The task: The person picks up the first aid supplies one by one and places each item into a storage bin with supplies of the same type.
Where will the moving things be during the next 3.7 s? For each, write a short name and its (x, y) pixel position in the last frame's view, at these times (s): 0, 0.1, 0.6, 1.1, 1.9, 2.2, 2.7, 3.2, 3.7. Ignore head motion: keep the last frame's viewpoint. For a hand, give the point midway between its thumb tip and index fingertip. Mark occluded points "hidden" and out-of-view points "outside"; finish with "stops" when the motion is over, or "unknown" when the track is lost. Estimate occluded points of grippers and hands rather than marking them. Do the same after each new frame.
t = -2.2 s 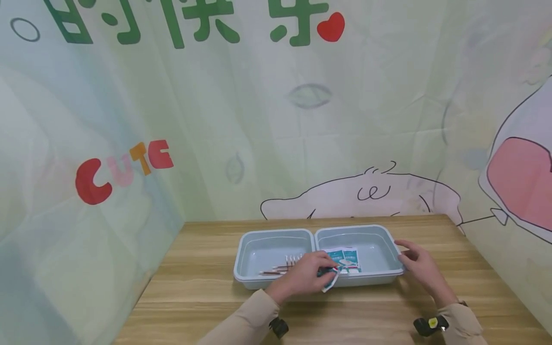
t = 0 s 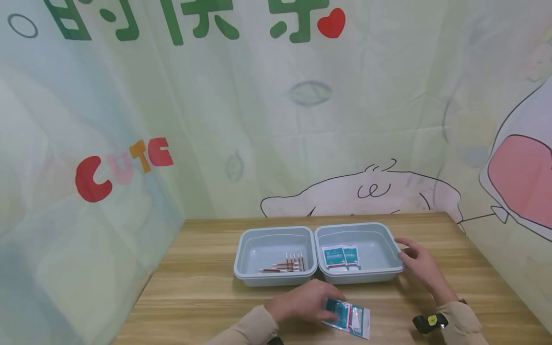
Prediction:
teal and white wipe packet: (347, 317) (347, 317) (347, 318) (348, 319) (357, 313) (359, 302) (353, 281) (349, 270) (352, 267)
left hand: (331, 308) (330, 309) (326, 312) (325, 315) (331, 305) (333, 297) (329, 280) (328, 271) (331, 266)

